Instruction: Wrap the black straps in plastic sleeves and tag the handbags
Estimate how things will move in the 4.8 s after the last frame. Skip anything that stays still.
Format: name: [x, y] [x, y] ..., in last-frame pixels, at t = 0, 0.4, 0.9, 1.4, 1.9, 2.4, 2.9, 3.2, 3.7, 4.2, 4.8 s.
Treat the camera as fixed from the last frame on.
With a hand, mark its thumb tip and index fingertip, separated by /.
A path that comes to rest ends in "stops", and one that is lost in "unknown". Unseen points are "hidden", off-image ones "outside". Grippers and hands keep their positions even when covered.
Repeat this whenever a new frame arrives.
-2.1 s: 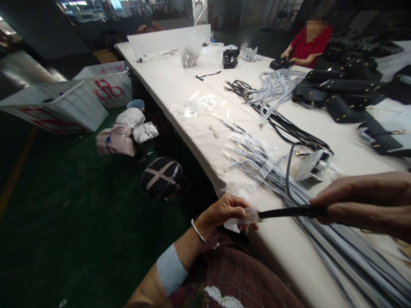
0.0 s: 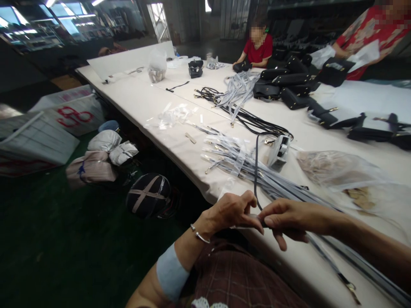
black strap with gold clasps: [260, 214] [264, 212] [264, 211] [250, 215] [255, 192] [241, 219] outside outside [193, 299] [192, 284] [175, 307]
translucent plastic sleeve: [235, 178] [236, 182] [240, 211] [226, 187] [222, 191] [197, 260] outside outside [168, 303] [167, 290] outside
left hand: [267, 234]/[254, 208] [243, 209]/[237, 214] [241, 219]/[236, 215] [239, 215]/[240, 224] [234, 220]/[233, 226] [182, 302]/[179, 293] outside/[154, 304] outside outside [168, 297]/[171, 298] outside
right hand: [263, 222]/[260, 234] [271, 214]/[263, 218] [268, 207]/[274, 220] [257, 216]/[261, 224] [236, 225]/[236, 223] [206, 267]/[215, 266] outside outside outside/[220, 306] [201, 303]/[221, 294] outside/[201, 307]

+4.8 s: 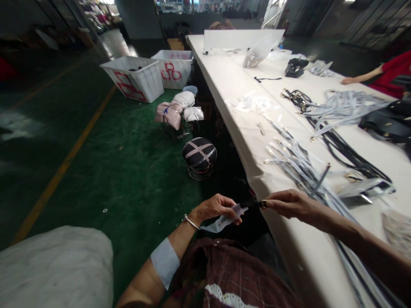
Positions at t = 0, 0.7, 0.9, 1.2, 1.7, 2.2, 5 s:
black strap with gold clasps: [252, 204] [254, 206] [255, 204] [254, 210] [254, 212] [256, 207] [345, 4]
translucent plastic sleeve: [223, 222] [242, 208] [240, 205] [218, 215] [221, 218] [240, 207] [220, 176]
left hand: [238, 216]/[241, 214] [245, 211]/[244, 209] [245, 211]/[246, 207] [243, 212]/[245, 212] [246, 216]/[251, 213] [246, 213]/[245, 209] [230, 154]/[227, 151]
right hand: [265, 202]/[271, 215] [269, 204]/[272, 216] [268, 203]/[272, 215] [261, 212]/[271, 221] [257, 212]/[265, 222] [265, 210]/[272, 219] unknown

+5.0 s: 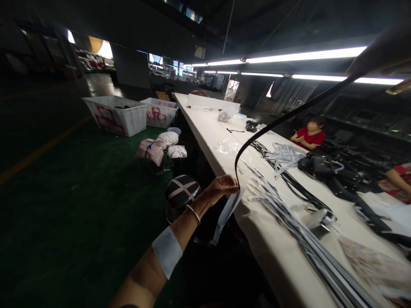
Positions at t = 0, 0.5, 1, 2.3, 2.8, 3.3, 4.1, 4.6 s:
black strap with gold clasps: [283, 119] [280, 132] [254, 145] [299, 282] [322, 243] hidden hidden hidden
translucent plastic sleeve: [226, 214] [205, 209] [212, 195] [299, 282] [322, 243] hidden hidden hidden
black strap with gold clasps: hidden hidden hidden hidden hidden hidden [286, 182] [295, 182]
left hand: [241, 191]/[234, 189] [248, 151]/[240, 151] [258, 140]/[245, 147] [203, 216]/[204, 222] [260, 185]/[267, 179] [260, 189]/[267, 184] [250, 173]/[255, 173] [268, 178]/[271, 179]

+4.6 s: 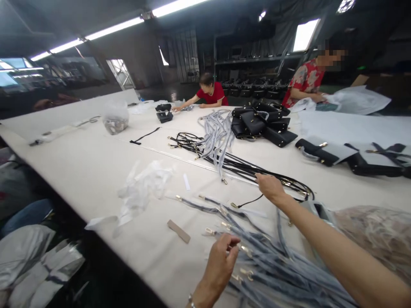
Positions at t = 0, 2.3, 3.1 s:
black strap with gold clasps: [261, 194] outside [218, 293]
left hand: [234, 249]/[240, 244] [223, 281]/[219, 243] outside
right hand: [255, 182]/[254, 181] outside outside/[213, 276]

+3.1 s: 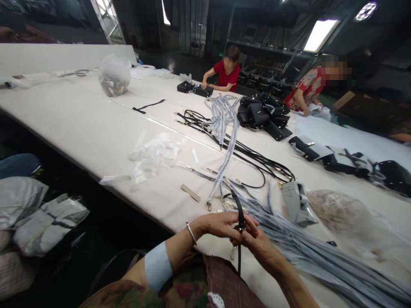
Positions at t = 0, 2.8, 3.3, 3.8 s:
translucent plastic sleeve: [114, 181] [113, 182] [155, 192] [209, 205]
left hand: [246, 244]/[260, 234] [122, 182]/[121, 179] unknown

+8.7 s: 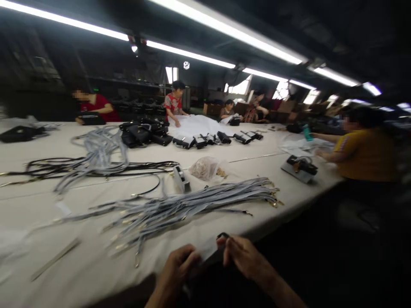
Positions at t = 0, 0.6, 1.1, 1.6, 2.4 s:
black strap with gold clasps: [223, 237] [205, 249] [181, 265] [178, 266] [175, 267]
translucent plastic sleeve: [207, 249] [169, 268] [163, 273] [157, 278] [155, 284]
left hand: [201, 249]/[196, 265] [157, 259]/[172, 271] unknown

